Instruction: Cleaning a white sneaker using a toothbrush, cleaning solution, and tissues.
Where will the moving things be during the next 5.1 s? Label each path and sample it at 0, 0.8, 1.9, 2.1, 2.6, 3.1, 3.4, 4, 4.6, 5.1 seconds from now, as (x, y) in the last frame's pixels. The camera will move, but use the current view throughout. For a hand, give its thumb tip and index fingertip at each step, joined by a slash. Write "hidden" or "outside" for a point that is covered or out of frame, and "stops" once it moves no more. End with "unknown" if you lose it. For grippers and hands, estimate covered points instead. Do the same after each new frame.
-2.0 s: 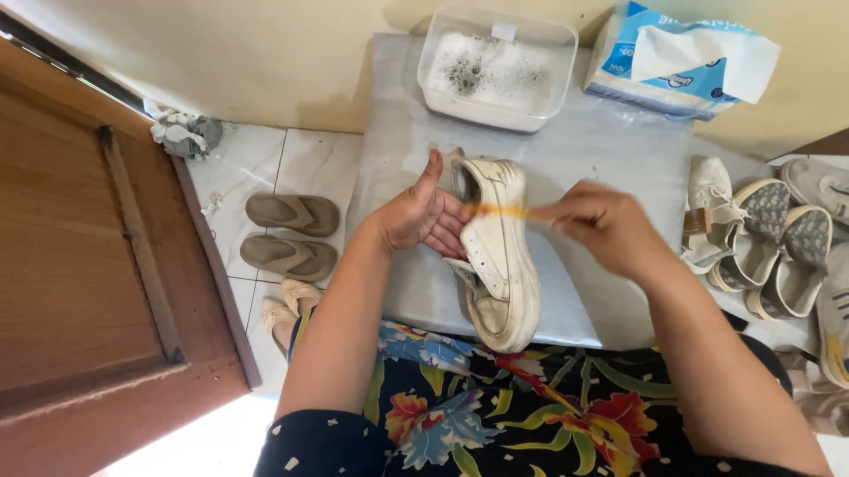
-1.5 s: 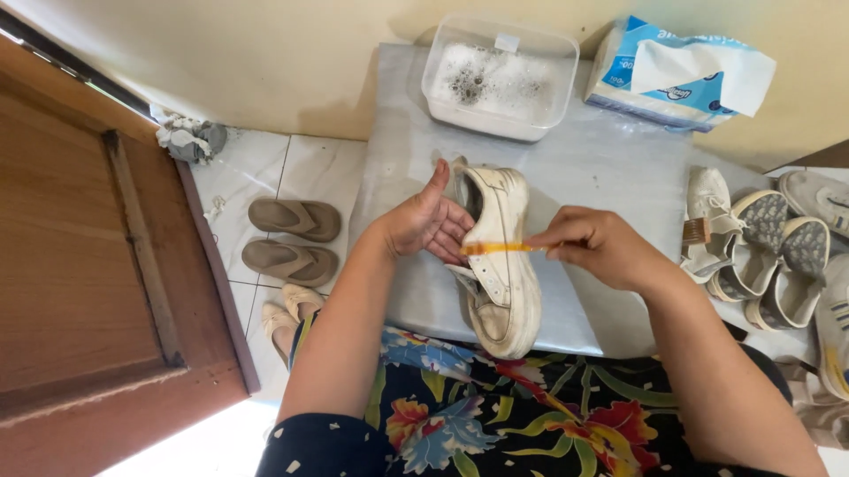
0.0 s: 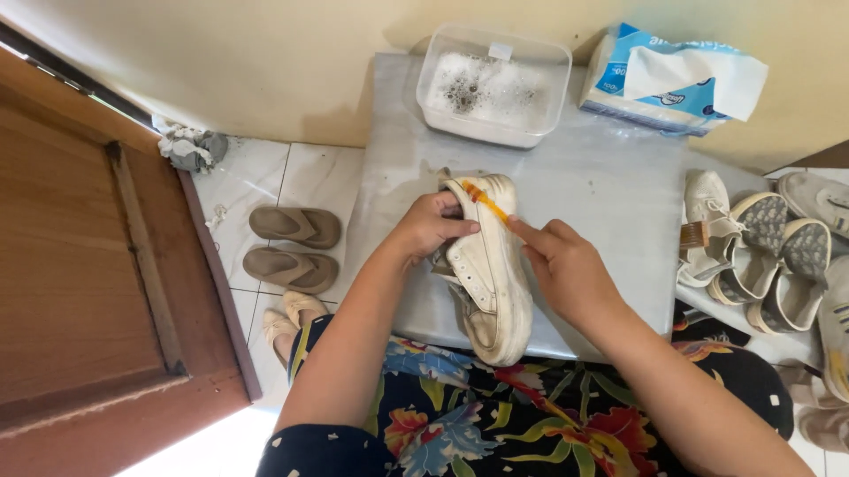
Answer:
white laceless sneaker: (494, 268) (489, 269) (485, 268) (482, 267) (486, 256) (495, 257) (494, 273) (484, 269) (484, 251) (488, 260)
orange toothbrush: (501, 216) (510, 205) (543, 192) (547, 211) (548, 252) stops
white tissue: (699, 73) (699, 73) (699, 73) (699, 73) (663, 67) (610, 105) (489, 198) (472, 185) (505, 273) (529, 236)
left hand: (481, 233)/(477, 206) (477, 234)/(475, 207) (473, 234)/(470, 208) (473, 231)/(470, 206) (466, 212)/(471, 210) (463, 227)/(471, 198) (464, 205)/(471, 188) (425, 169)/(482, 183) (416, 170)/(478, 185) (471, 204)/(465, 189)
right hand: (527, 251)/(510, 227) (533, 237)/(517, 213) (554, 218)/(543, 198) (558, 223)/(551, 213) (665, 92)/(678, 64) (638, 136)/(634, 112) (477, 236)/(465, 193) (474, 198)/(465, 180) (501, 329)/(477, 317) (567, 215)/(576, 190)

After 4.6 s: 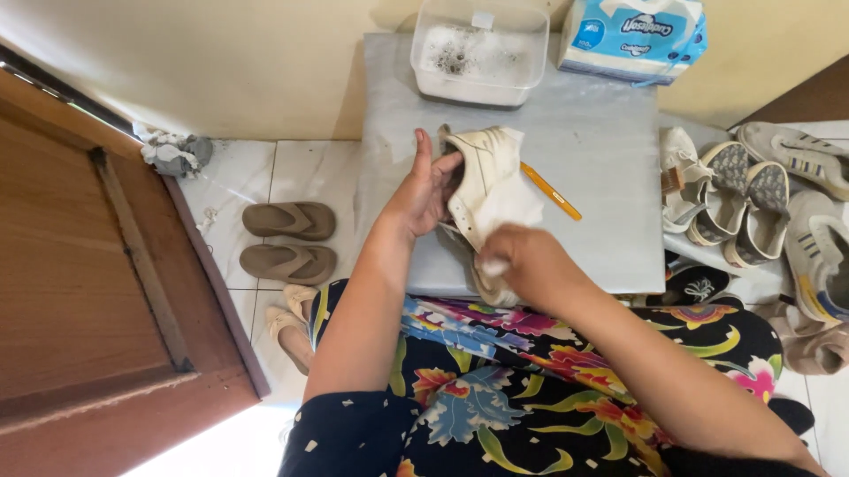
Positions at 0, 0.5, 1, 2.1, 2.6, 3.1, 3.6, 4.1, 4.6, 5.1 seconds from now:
white laceless sneaker: (483, 201) (484, 218) (480, 219) (465, 214) (463, 217) (472, 208) (473, 204) (495, 198) (451, 187) (440, 178)
white tissue: (508, 209) (525, 172) (474, 133) (493, 219) (458, 144) (482, 238) (484, 278) (599, 252) (674, 246) (598, 303)
left hand: (415, 123)/(470, 144) (465, 162)/(457, 154) (474, 181)/(454, 157) (465, 182)/(450, 156) (425, 130)/(441, 155) (433, 138)/(446, 152) (452, 149)/(444, 150) (509, 159)/(477, 125) (453, 157)/(458, 161) (612, 330)/(592, 269)
right hand: (506, 272)/(482, 263) (557, 158)/(564, 132) (478, 139)/(478, 134) (507, 232)/(497, 214) (467, 166)/(455, 163) (488, 264)/(473, 248) (493, 302)/(484, 289) (603, 275)/(596, 265) (672, 272)/(675, 258) (593, 295)/(599, 286)

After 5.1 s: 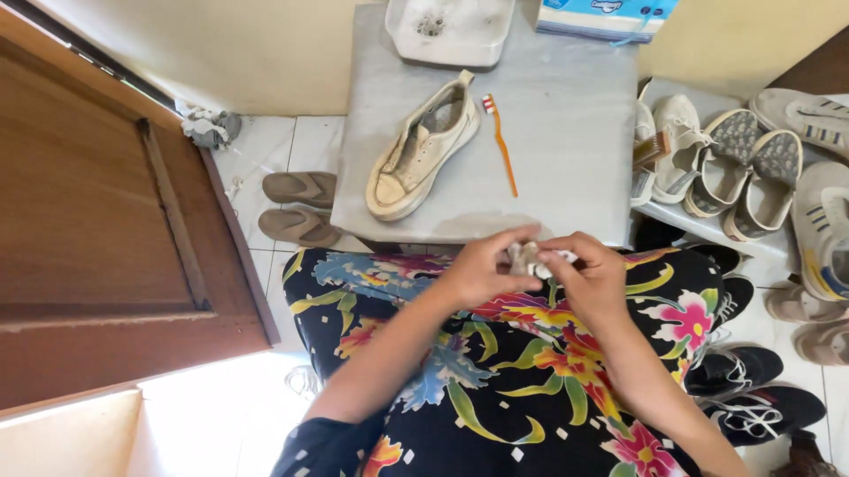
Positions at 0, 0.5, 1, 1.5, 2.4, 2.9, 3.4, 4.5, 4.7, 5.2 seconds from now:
white laceless sneaker: (423, 150) (423, 150) (423, 150) (423, 150) (428, 146) (440, 201) (435, 198) (416, 214) (439, 194) (435, 193)
white tissue: (535, 260) (499, 267) (482, 291) (485, 257) (563, 252) (547, 224) (414, 229) (411, 149) (387, 207) (400, 230)
left hand: (542, 284)/(535, 230) (486, 272)/(498, 243) (491, 294)/(485, 252) (476, 262)/(475, 255) (414, 216)/(375, 146) (431, 268)/(380, 200) (419, 262)/(379, 211) (412, 256)/(380, 203) (411, 256)/(378, 201) (408, 256)/(369, 200)
right hand: (538, 256)/(543, 247) (514, 256)/(506, 248) (492, 280)/(480, 268) (501, 258)/(501, 251) (571, 258)/(574, 245) (555, 230)/(561, 216) (419, 237)/(410, 234) (389, 230)/(388, 226) (402, 218)/(399, 215) (425, 182)/(422, 182)

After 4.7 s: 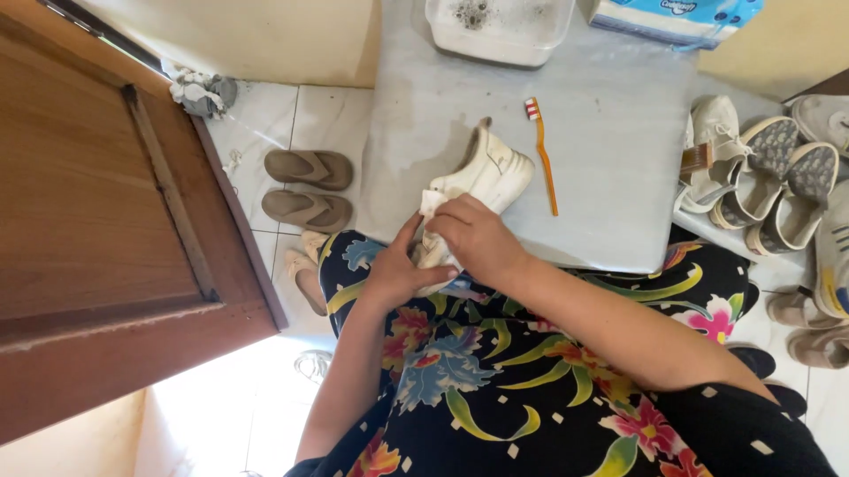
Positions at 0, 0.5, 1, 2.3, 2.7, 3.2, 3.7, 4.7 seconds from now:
white laceless sneaker: (478, 186) (474, 185) (450, 186) (455, 181) (449, 188) (445, 191) (438, 191) (452, 195)
white tissue: (432, 204) (443, 229) (444, 209) (435, 210) (492, 128) (471, 149) (470, 153) (468, 162)
left hand: (458, 260)/(415, 194) (456, 260)/(408, 193) (445, 261)/(400, 207) (438, 259)/(412, 228) (440, 262)/(413, 230) (440, 259)/(414, 230) (437, 259)/(414, 230) (443, 263)/(423, 233)
right hand: (448, 217)/(445, 214) (474, 177)/(471, 177) (458, 189)/(450, 191) (442, 226)/(431, 230) (489, 148)/(484, 149) (465, 165)/(463, 165) (444, 173)/(439, 175) (467, 174)/(462, 173)

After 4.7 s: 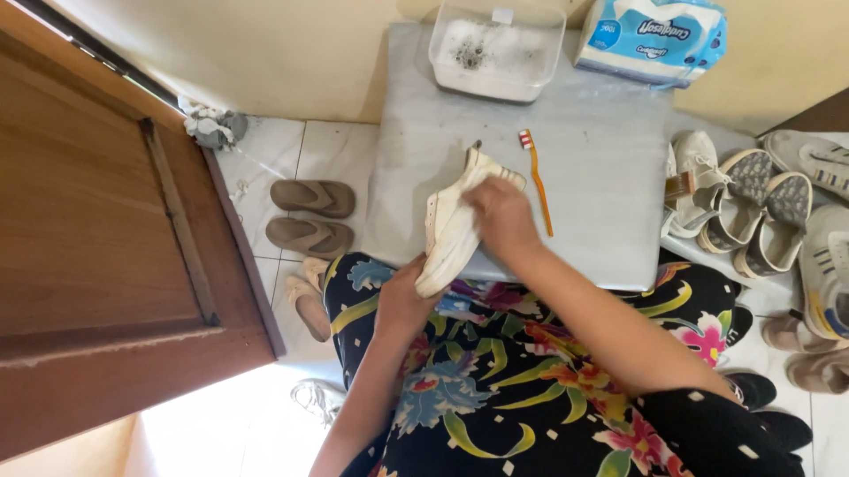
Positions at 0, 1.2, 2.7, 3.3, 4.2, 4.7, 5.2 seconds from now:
white laceless sneaker: (456, 220) (456, 214) (462, 219) (461, 219) (474, 212) (482, 234) (481, 233)
orange toothbrush: (537, 182) (537, 182) (505, 51) (497, 51) (535, 138) (547, 209) (545, 211)
white tissue: (471, 189) (596, 176) (566, 172) stops
left hand: (447, 284)/(428, 255) (449, 282)/(419, 257) (435, 275)/(408, 225) (437, 277)/(418, 230) (480, 228)/(448, 182) (495, 238)/(464, 193) (492, 234)/(461, 192)
right hand: (471, 200)/(466, 199) (617, 171)/(608, 166) (554, 74)/(542, 68) (540, 73)/(527, 65) (567, 167)/(554, 150) (554, 251)/(543, 222) (545, 255)/(537, 225)

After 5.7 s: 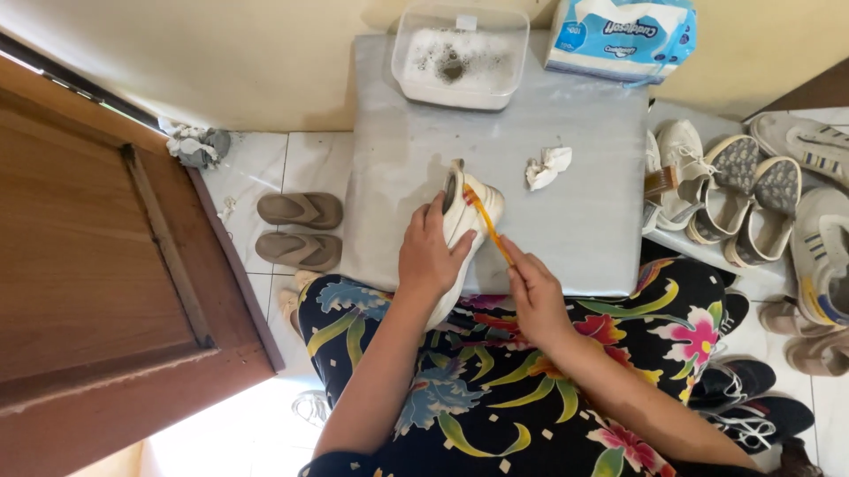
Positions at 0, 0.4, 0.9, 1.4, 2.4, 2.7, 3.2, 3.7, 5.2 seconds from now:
white laceless sneaker: (460, 238) (461, 238) (461, 233) (460, 233) (458, 235) (460, 233) (461, 237) (460, 235) (468, 257)
orange toothbrush: (491, 228) (505, 214) (489, 211) (484, 208) (478, 218) (491, 206) (487, 229) (499, 230) (561, 220)
left hand: (473, 234)/(439, 195) (472, 232)/(437, 195) (473, 234)/(438, 197) (470, 232)/(436, 196) (469, 230)/(437, 196) (470, 230)/(437, 196) (472, 232)/(439, 197) (471, 232)/(437, 194) (503, 213)/(483, 206)
right hand: (512, 271)/(502, 237) (522, 253)/(516, 220) (506, 250)/(497, 216) (500, 244)/(492, 210) (504, 261)/(491, 226) (511, 246)/(499, 215) (510, 271)/(498, 236) (524, 274)/(512, 238) (577, 258)/(570, 225)

